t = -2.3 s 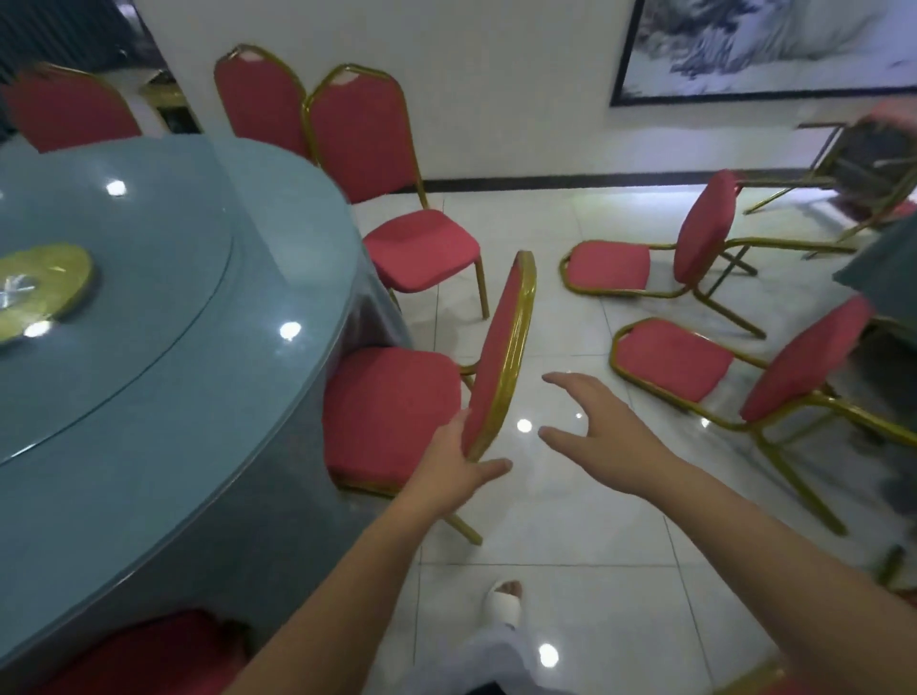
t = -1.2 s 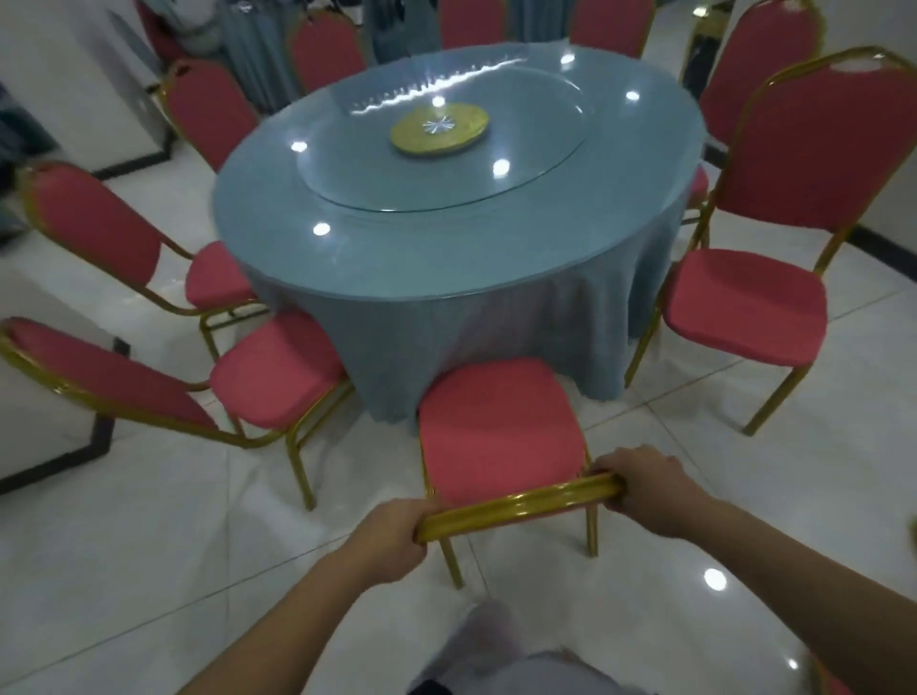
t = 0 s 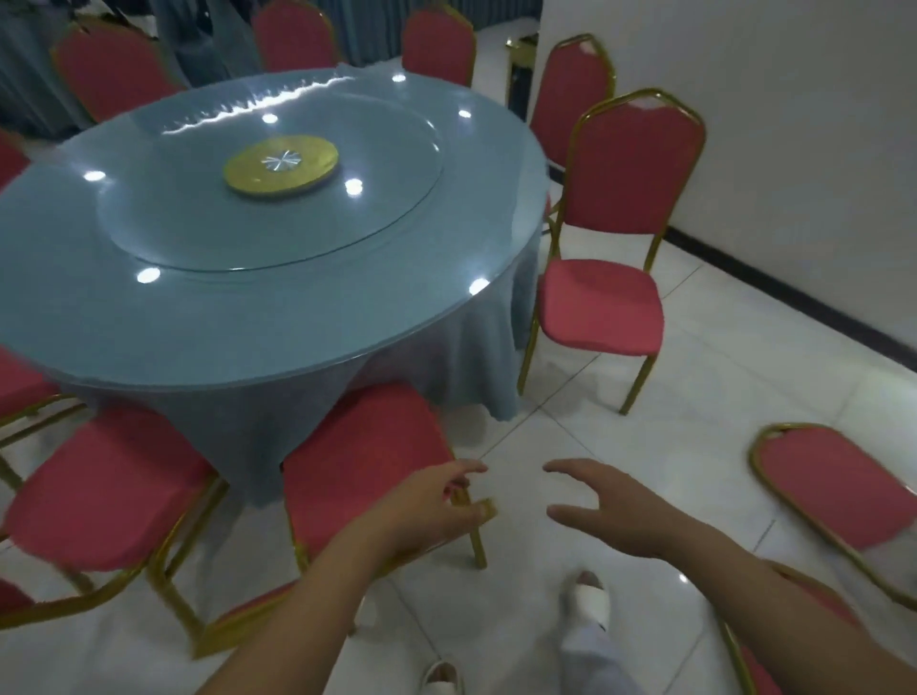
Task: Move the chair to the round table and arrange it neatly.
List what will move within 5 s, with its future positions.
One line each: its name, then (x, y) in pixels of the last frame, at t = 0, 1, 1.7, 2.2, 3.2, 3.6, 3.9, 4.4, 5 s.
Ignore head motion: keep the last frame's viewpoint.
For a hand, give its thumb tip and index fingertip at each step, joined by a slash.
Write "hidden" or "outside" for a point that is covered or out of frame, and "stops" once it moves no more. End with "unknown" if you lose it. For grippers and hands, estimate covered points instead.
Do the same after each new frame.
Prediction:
red chair with gold frame: (609, 269) (609, 269) (609, 269) (592, 268) (633, 316) (617, 321) (592, 317) (586, 311) (574, 307)
left hand: (491, 509)/(493, 462) (691, 289)/(675, 267) (692, 145)/(653, 146) (697, 102)/(659, 126) (809, 257)/(781, 239) (778, 256)/(774, 255) (741, 261)/(741, 258) (732, 238)/(697, 233) (709, 195)/(702, 201)
right hand: (547, 507)/(542, 463) (791, 249)/(788, 233) (722, 110)/(717, 97) (642, 97)/(623, 88) (822, 179)/(801, 182) (776, 206)/(777, 204) (751, 203)/(756, 200) (761, 187)/(723, 174) (726, 157)/(706, 155)

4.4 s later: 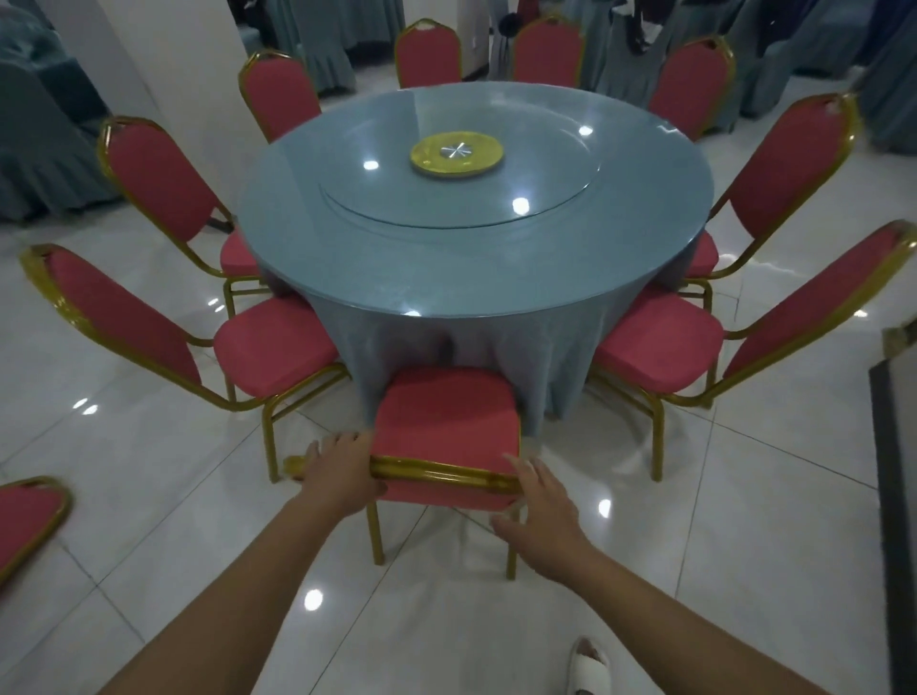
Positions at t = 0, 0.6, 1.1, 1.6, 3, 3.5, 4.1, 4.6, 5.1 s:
red chair with gold frame: (702, 344) (702, 344) (702, 344) (724, 333) (699, 354) (597, 370) (597, 370) hidden hidden
left hand: (384, 487)/(376, 435) (449, 438)/(455, 441) (663, 443)/(635, 402) (864, 344)/(809, 307) (837, 363)/(838, 354) (784, 420)/(731, 401) outside outside outside
right hand: (487, 513)/(504, 452) (629, 489)/(620, 455) (751, 422)/(747, 392) (890, 317)/(872, 273) (895, 303)/(867, 295) (841, 383)/(801, 362) (655, 642)/(624, 627) outside outside

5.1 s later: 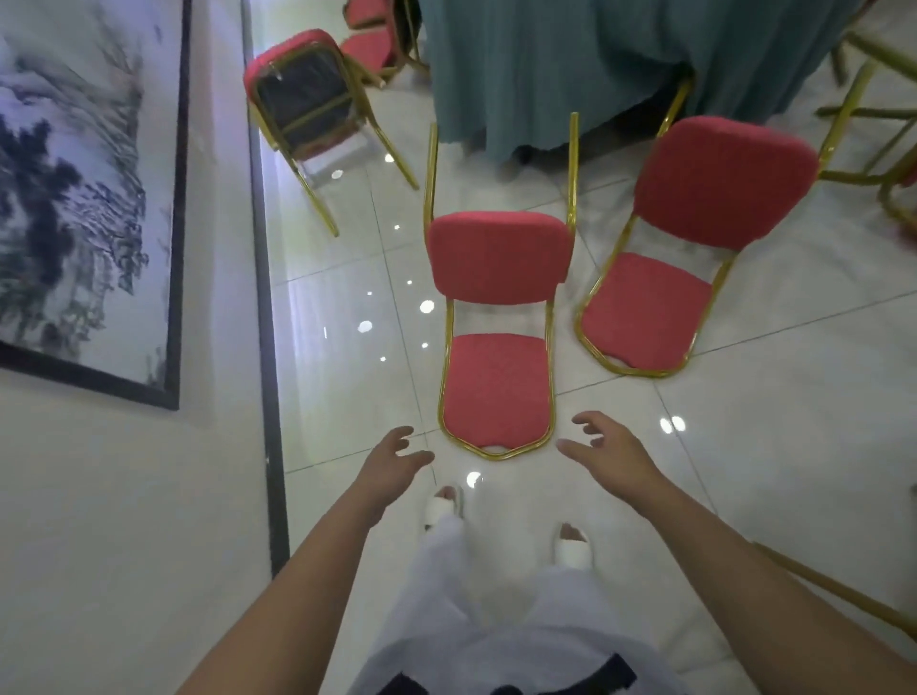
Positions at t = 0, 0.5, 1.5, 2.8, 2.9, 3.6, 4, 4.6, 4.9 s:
red chair with gold frame: (499, 308) (499, 308) (485, 350) (480, 170) stops
red chair with gold frame: (688, 236) (688, 236) (688, 236) (688, 236) (688, 236) (688, 236) (688, 236) (658, 277) (666, 266)
left hand: (432, 453)/(415, 428) (398, 442)/(391, 436) (431, 403)/(432, 404) (471, 211)/(467, 205) (508, 223)/(503, 219) (617, 260)/(613, 260) (607, 294)/(602, 293) (586, 310)/(577, 311) (590, 297)/(577, 302)
right hand: (555, 441)/(569, 420) (519, 445)/(548, 438) (523, 394)/(535, 405) (607, 229)/(616, 235) (658, 254)/(662, 263) (774, 313)/(773, 328) (689, 325)/(698, 339) (675, 326)/(680, 339) (684, 335)/(691, 342)

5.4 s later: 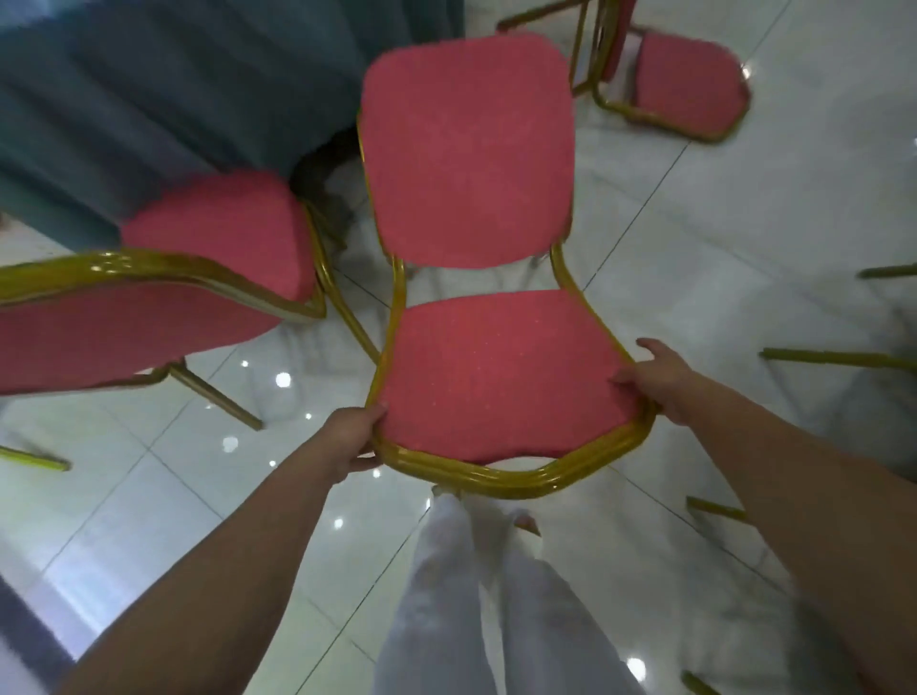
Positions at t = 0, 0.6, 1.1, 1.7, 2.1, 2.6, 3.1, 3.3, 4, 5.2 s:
red chair with gold frame: (484, 287) (450, 105) stops
left hand: (386, 403)/(389, 417) (487, 266)/(469, 214) (510, 307)/(489, 279) (696, 53)/(683, 46) outside outside outside outside outside (743, 92)/(731, 122)
right hand: (609, 379)/(633, 344) (683, 246)/(680, 209) (849, 328)/(831, 311) (882, 75)/(879, 78) outside outside outside outside outside (756, 36)/(744, 29)

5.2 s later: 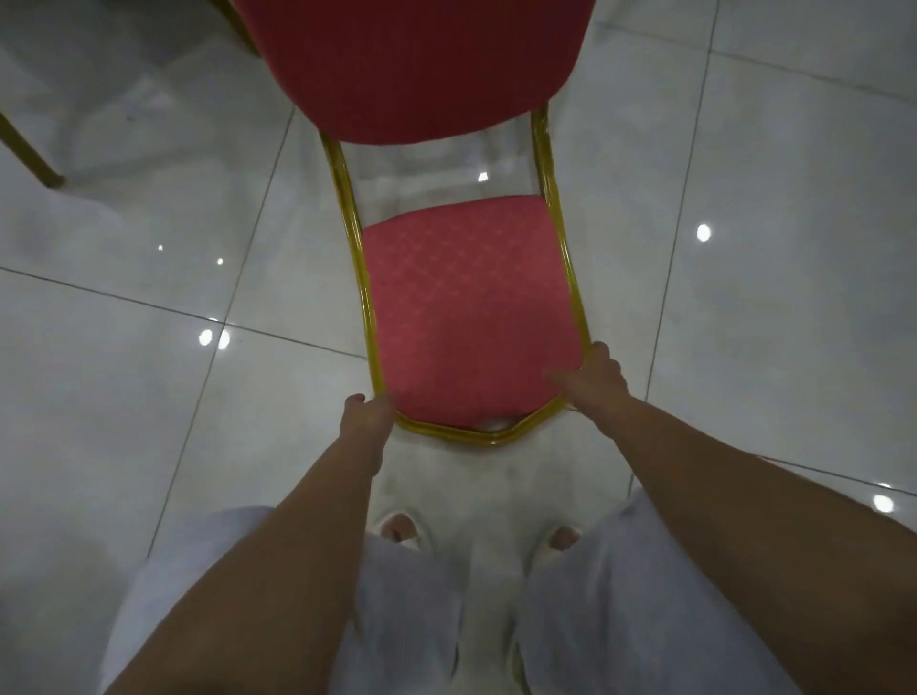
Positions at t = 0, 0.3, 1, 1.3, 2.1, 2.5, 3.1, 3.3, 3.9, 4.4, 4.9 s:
red chair with gold frame: (451, 201) (452, 199) (435, 169) (423, 9) outside stops
left hand: (399, 389)/(363, 398) (392, 370)/(383, 387) (342, 386)/(338, 424) (127, 391)/(154, 495) unknown
right hand: (539, 370)/(585, 353) (537, 339)/(584, 341) (566, 385)/(580, 390) (829, 328)/(847, 351) unknown

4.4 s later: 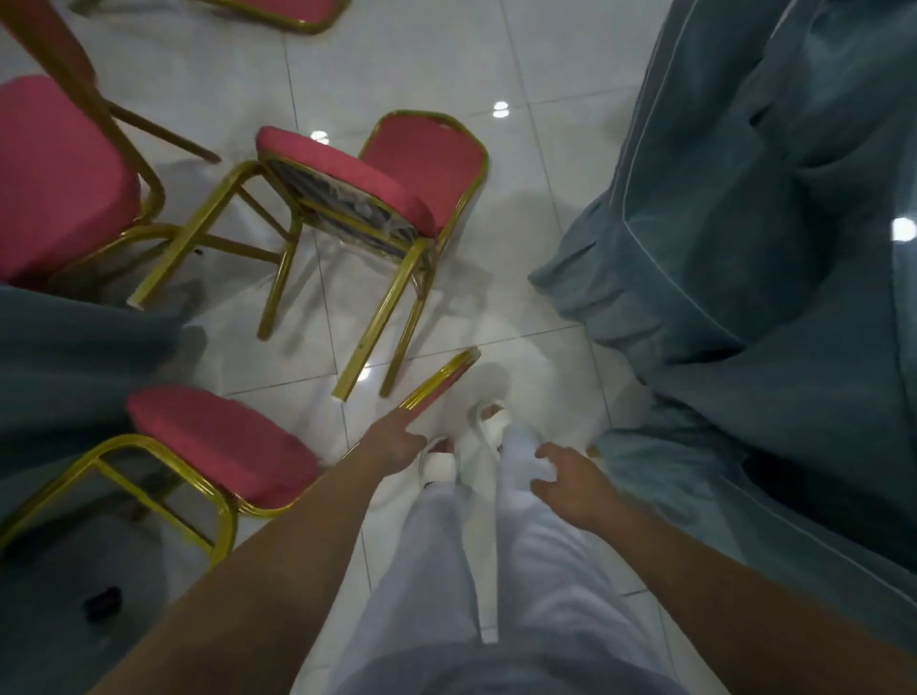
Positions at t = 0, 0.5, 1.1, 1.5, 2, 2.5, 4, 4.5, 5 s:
red chair with gold frame: (272, 466) (288, 464) (280, 487) (286, 503) (264, 597) outside hidden hidden hidden
left hand: (423, 436)/(415, 416) (453, 384)/(437, 367) (440, 424)/(440, 415) (397, 503)/(420, 449) outside outside (485, 94)/(469, 66) outside outside
right hand: (534, 470)/(535, 466) (554, 378)/(555, 366) (537, 396)/(537, 373) (512, 397)/(479, 346) (452, 572)/(411, 562) outside outside outside outside

